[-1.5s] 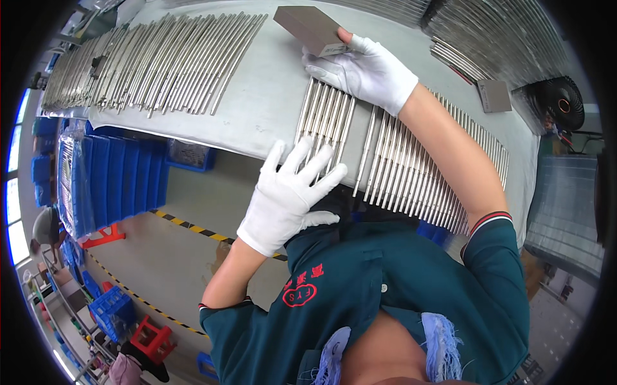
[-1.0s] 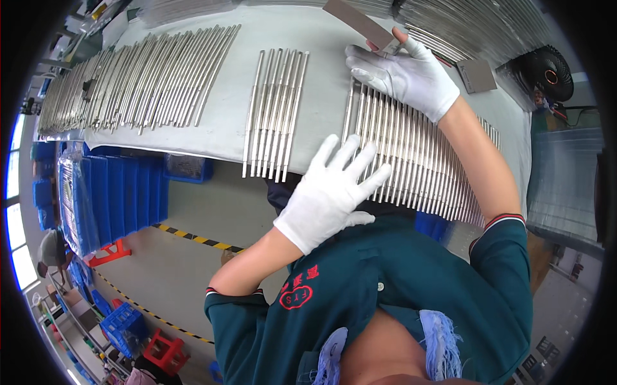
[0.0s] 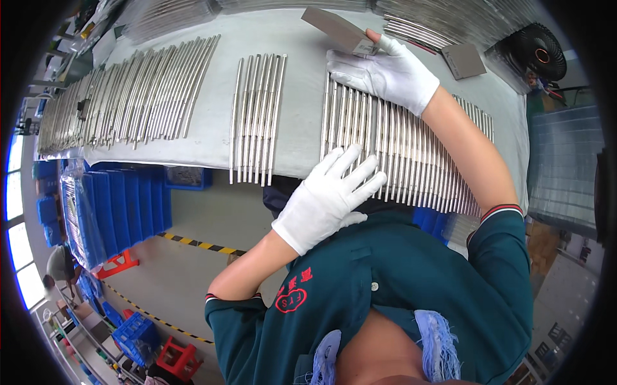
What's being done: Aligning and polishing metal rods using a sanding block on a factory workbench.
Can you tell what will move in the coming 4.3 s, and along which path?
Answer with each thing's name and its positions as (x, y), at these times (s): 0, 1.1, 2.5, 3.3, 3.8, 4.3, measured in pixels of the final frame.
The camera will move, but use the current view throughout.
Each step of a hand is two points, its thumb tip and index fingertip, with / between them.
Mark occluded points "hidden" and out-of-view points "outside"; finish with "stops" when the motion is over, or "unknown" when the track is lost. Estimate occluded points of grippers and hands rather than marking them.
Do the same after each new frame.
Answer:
brown sanding block: (337, 31) (379, 38) (439, 39) (398, 47) (433, 58) (474, 56)
batch of shiny metal rods: (376, 140) (395, 138) (369, 133) (400, 139) (410, 143) (402, 137)
left hand: (359, 217)/(380, 173) (386, 217)/(415, 177) (386, 214)/(413, 168) (394, 230)/(430, 191) (419, 228)/(456, 201) (395, 218)/(425, 173)
right hand: (376, 31)/(336, 47) (414, 46)/(375, 49) (470, 52)/(429, 47) (434, 55)/(386, 61) (465, 70)/(421, 71) (502, 72)/(462, 59)

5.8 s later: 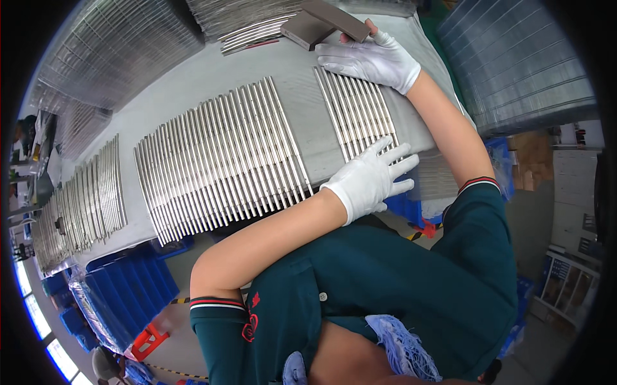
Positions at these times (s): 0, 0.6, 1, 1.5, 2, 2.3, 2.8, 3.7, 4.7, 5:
brown sanding block: (337, 19) (370, 29) (410, 54) (417, 55) (325, 71) (318, 83) (303, 109) (317, 99) (333, 79) (296, 116)
batch of shiny metal rods: (265, 144) (243, 151) stops
left hand: (386, 206)/(409, 182) (289, 218)/(266, 158) (189, 182)/(154, 163) (287, 211)/(255, 155) (309, 189)/(308, 149) (304, 192)/(305, 155) (314, 205)/(309, 169) (319, 202)/(311, 170) (325, 195)/(323, 162) (329, 200)/(323, 167)
right hand: (371, 20)/(337, 37) (391, 38)/(379, 26) (412, 55)/(422, 32) (424, 60)/(439, 48) (343, 80)/(342, 40) (333, 100)/(323, 58) (327, 122)/(300, 90) (341, 107)/(313, 76) (353, 98)/(344, 56) (325, 124)/(297, 92)

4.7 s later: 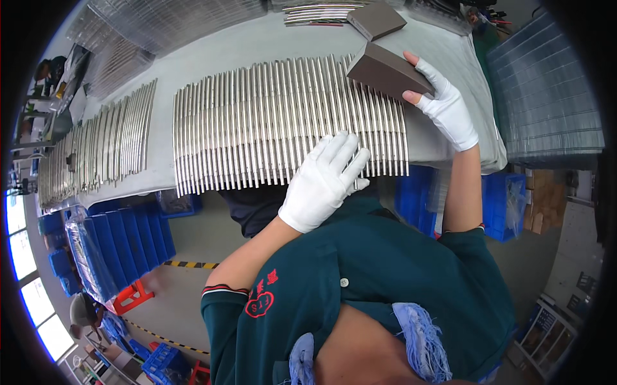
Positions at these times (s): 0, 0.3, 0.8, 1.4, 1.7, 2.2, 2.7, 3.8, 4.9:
brown sanding block: (389, 73) (346, 99) (378, 91) (463, 67) (462, 69) (460, 66) (443, 57) (464, 70) (473, 82)
left hand: (356, 182)/(363, 148) (359, 187)/(363, 152) (362, 189)/(366, 153) (361, 196)/(366, 151) (361, 189)/(362, 150) (343, 175)/(354, 143) (347, 181)/(356, 152) (358, 191)/(360, 151) (207, 118)/(183, 110)
right hand: (404, 95)/(402, 55) (372, 113)/(352, 77) (394, 104)/(375, 70) (468, 79)/(480, 58) (462, 62)/(477, 37) (455, 65)/(474, 53) (439, 73)/(452, 41) (465, 86)/(469, 53) (403, 133)/(397, 77)

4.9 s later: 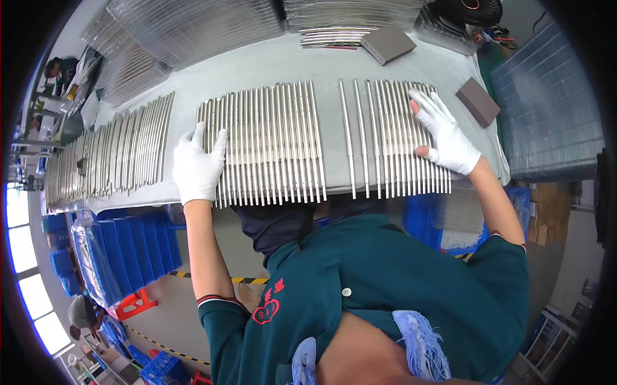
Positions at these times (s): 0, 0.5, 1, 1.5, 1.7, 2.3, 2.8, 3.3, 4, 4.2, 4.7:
batch of shiny metal rods: (313, 142) (346, 136) stops
left hand: (225, 134)/(201, 125) (267, 128)/(235, 116) (222, 206)/(206, 190) (284, 205)/(254, 192) (284, 201)/(258, 185) (286, 201)/(271, 186) (285, 213)/(273, 204) (301, 220)/(292, 207) (306, 207)/(300, 199) (290, 196)/(288, 189) (292, 188)/(292, 170)
right hand: (413, 154)/(408, 100) (420, 166)/(422, 110) (394, 241)/(375, 224) (373, 219)/(341, 188) (372, 238)/(339, 202) (337, 226)/(303, 187) (247, 238)/(229, 205) (239, 217)/(223, 186) (397, 254)/(356, 219) (407, 239)/(365, 204) (388, 228)/(360, 206)

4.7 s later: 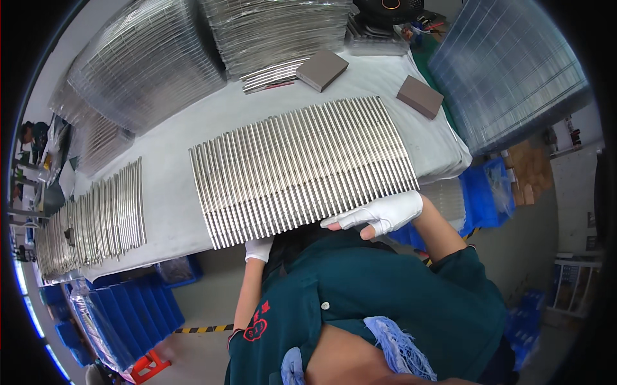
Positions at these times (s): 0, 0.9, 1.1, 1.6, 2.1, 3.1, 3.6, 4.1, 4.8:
brown sanding block: (420, 97) (420, 97) (420, 97) (420, 97) (420, 93) (414, 62) (420, 61) (406, 59) (398, 61)
left hand: (270, 226)/(265, 210) (259, 226)/(261, 213) (259, 240)/(259, 239) (152, 227)/(162, 203) (227, 202)/(200, 183) (245, 210)/(214, 174) (249, 210)/(221, 175) (314, 212)/(291, 160) (288, 214)/(258, 166)
right hand: (361, 242)/(330, 229) (399, 230)/(359, 226) (412, 224)/(370, 227) (452, 159)/(401, 145) (420, 103)/(423, 73) (408, 59)/(427, 47) (412, 58)/(436, 49) (397, 57)/(421, 46) (390, 60)/(412, 47)

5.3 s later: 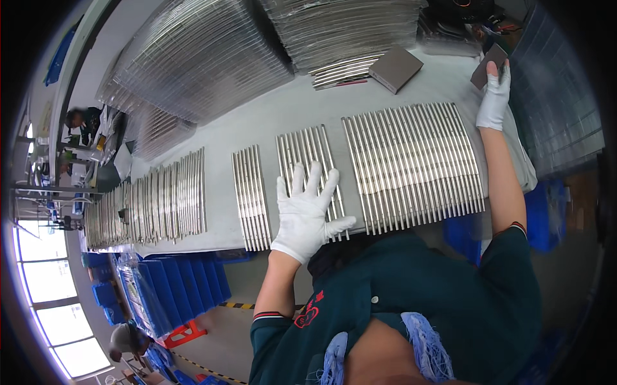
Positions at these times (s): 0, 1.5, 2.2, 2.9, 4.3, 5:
brown sanding block: (489, 66) (468, 78) (468, 81) (476, 91) stops
batch of shiny metal rods: (364, 176) (348, 175) (341, 180) (345, 183) (328, 187) (346, 179)
left hand: (354, 222)/(329, 170) (452, 200)/(458, 160) (257, 183)/(235, 173) (248, 180)/(233, 174) (248, 177)/(233, 170) (270, 185)/(239, 175)
right hand: (492, 59)/(502, 58) (460, 83)/(482, 56) (469, 68)/(467, 81) (364, 179)/(340, 140) (292, 214)/(265, 188) (400, 197)/(380, 149)

